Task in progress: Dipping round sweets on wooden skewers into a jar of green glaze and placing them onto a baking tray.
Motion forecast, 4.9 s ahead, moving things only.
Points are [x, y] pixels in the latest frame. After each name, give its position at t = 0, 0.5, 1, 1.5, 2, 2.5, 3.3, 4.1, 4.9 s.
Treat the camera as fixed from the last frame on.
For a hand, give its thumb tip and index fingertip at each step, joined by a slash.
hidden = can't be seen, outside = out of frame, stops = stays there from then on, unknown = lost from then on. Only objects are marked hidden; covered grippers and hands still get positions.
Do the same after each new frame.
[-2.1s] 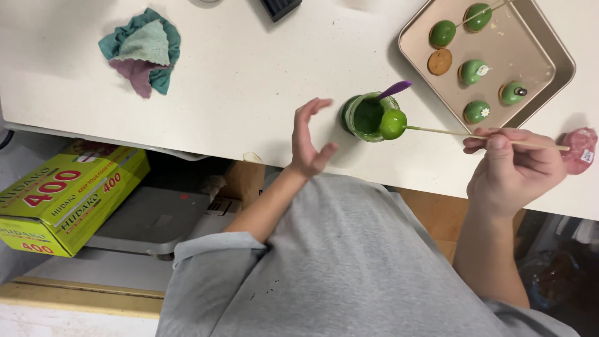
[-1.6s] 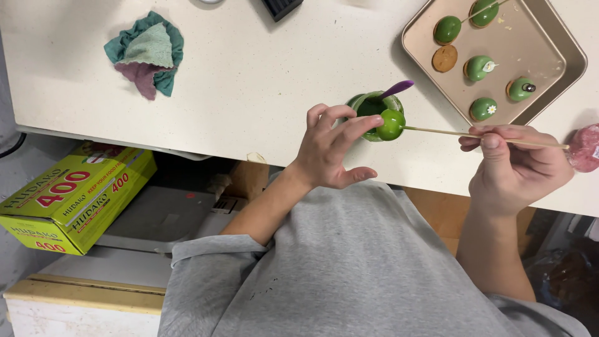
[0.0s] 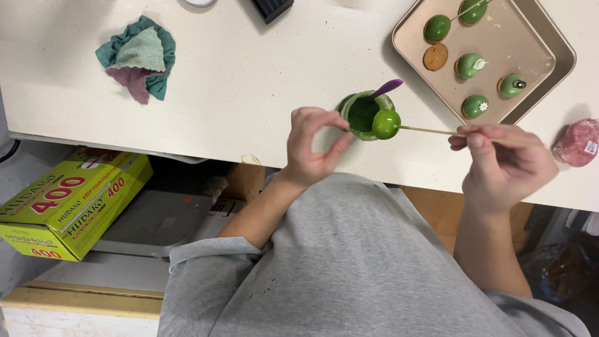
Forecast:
green glazed sweet on a wooden skewer: [386, 124] [382, 122] [386, 121] [387, 120] [371, 119] [362, 119] [372, 114] [377, 117] [381, 123]
left hand: [355, 144]/[344, 116] [339, 118]/[326, 94] [360, 140]/[363, 112] [364, 141]/[366, 108] [345, 129]/[343, 95] [350, 148]/[337, 91] [356, 148]/[349, 85] [352, 150]/[342, 89] [352, 153]/[337, 90]
right hand: [479, 133]/[484, 134] [454, 135]/[458, 138] [459, 132]/[462, 130] [459, 133]/[460, 134] [417, 120]/[416, 118] [377, 123]/[374, 117] [406, 126]/[404, 118] [428, 119]/[435, 120] [441, 109]/[450, 115]

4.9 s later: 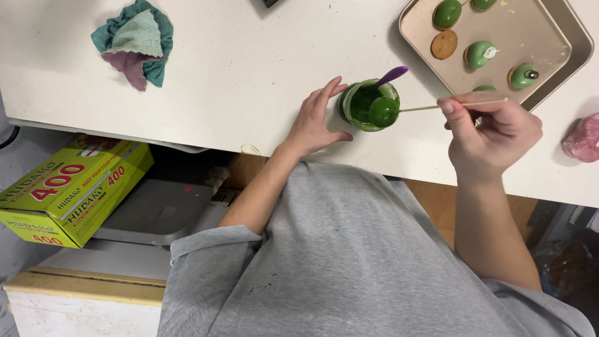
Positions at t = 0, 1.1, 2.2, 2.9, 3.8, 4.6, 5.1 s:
green glazed sweet on a wooden skewer: [383, 111] [388, 96] [386, 108] [382, 113] [411, 120] [392, 112] [416, 116]
left hand: [353, 144]/[339, 77] [356, 140]/[345, 75] [363, 140]/[352, 72] [369, 132]/[355, 67] stops
right hand: [446, 97]/[456, 104] [501, 76]/[493, 88] [460, 98]/[468, 99] [403, 110]/[416, 111] [435, 119]/[448, 121] [413, 115]/[434, 119] [454, 107]/[471, 112]

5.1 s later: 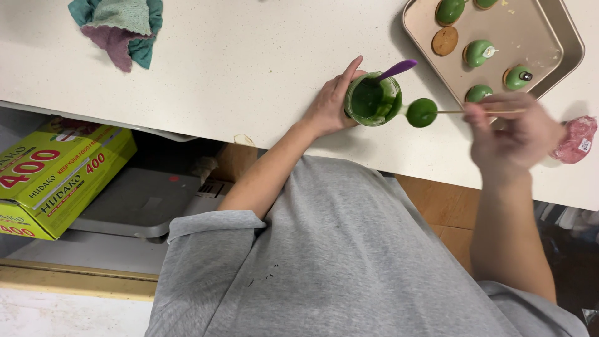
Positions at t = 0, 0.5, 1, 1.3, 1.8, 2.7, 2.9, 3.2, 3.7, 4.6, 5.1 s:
green glazed sweet on a wooden skewer: [421, 112] [417, 110] [392, 102] [396, 104] [397, 104] [419, 104] [409, 103] [404, 103] [397, 105] [390, 97] [411, 107]
right hand: [460, 105]/[477, 111] [542, 96]/[537, 102] [489, 89]/[499, 96] [438, 106]/[457, 114] [426, 105]/[446, 115] [502, 109]/[525, 117] [499, 112]/[521, 115] [482, 112]/[500, 110] [466, 113]/[483, 115] [465, 100]/[474, 101] [516, 91]/[506, 97]

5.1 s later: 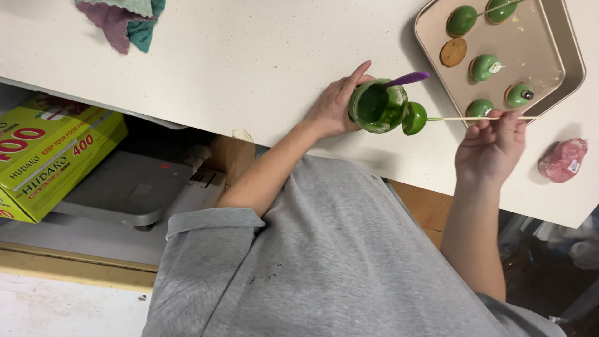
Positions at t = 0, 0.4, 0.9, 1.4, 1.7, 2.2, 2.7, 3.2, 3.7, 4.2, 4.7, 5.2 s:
green glazed sweet on a wooden skewer: [414, 118] [413, 118] [442, 112] [472, 63] [474, 48] [461, 47] [464, 45] [466, 46] [462, 46] [462, 45] [461, 47] [459, 51]
glass jar of green glaze with a purple spoon: [378, 106] [377, 106] [378, 106] [340, 35] [337, 23] [345, 15] stops
left hand: [371, 127]/[369, 62] [371, 128]/[369, 62] [370, 123]/[363, 59] [342, 68]/[303, 12] [347, 61]/[310, 3] [355, 58]/outside [345, 84]/[307, 51] [402, 87]/[398, 68] [402, 83]/[401, 69] [402, 82]/[402, 67] stops
right hand: [520, 113]/[509, 117] [514, 115]/[503, 118] [574, 135]/[567, 137] [537, 66]/[542, 71] [523, 49]/[532, 50] [507, 46]/[513, 47] [507, 42]/[516, 44] [506, 43]/[515, 45] [500, 44]/[510, 44] [499, 41]/[510, 43] [498, 42]/[508, 44] [488, 60]/[526, 31]

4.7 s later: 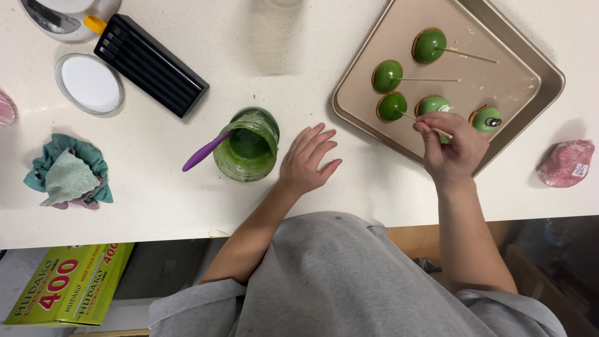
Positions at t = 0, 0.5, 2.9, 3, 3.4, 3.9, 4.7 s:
left hand: [339, 160]/[334, 146] [338, 160]/[333, 145] outside outside unknown
right hand: [419, 118]/[428, 122] [415, 136]/[445, 104] unknown

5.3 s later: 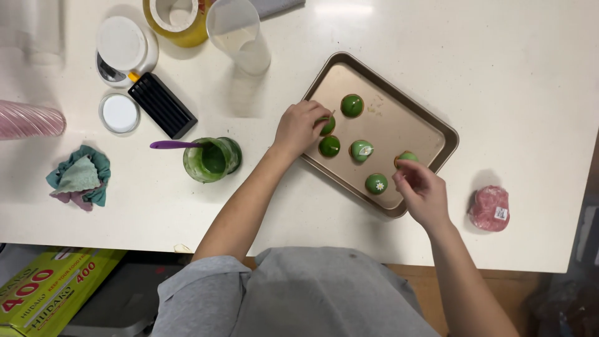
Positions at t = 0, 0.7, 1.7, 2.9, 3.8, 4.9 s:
rose-gold baking tray: [373, 134] [373, 134] [364, 150] [358, 170] stops
left hand: [325, 119]/[327, 114] [318, 113]/[318, 100] [299, 205]/[298, 195] [262, 231]/[262, 224] [266, 202]/[267, 195] [306, 181]/[293, 148]
right hand: [396, 174]/[397, 161] [388, 160]/[388, 150] [399, 220]/[409, 215] [332, 170]/[346, 172] [339, 162]/[358, 166] [298, 177]/[314, 176]

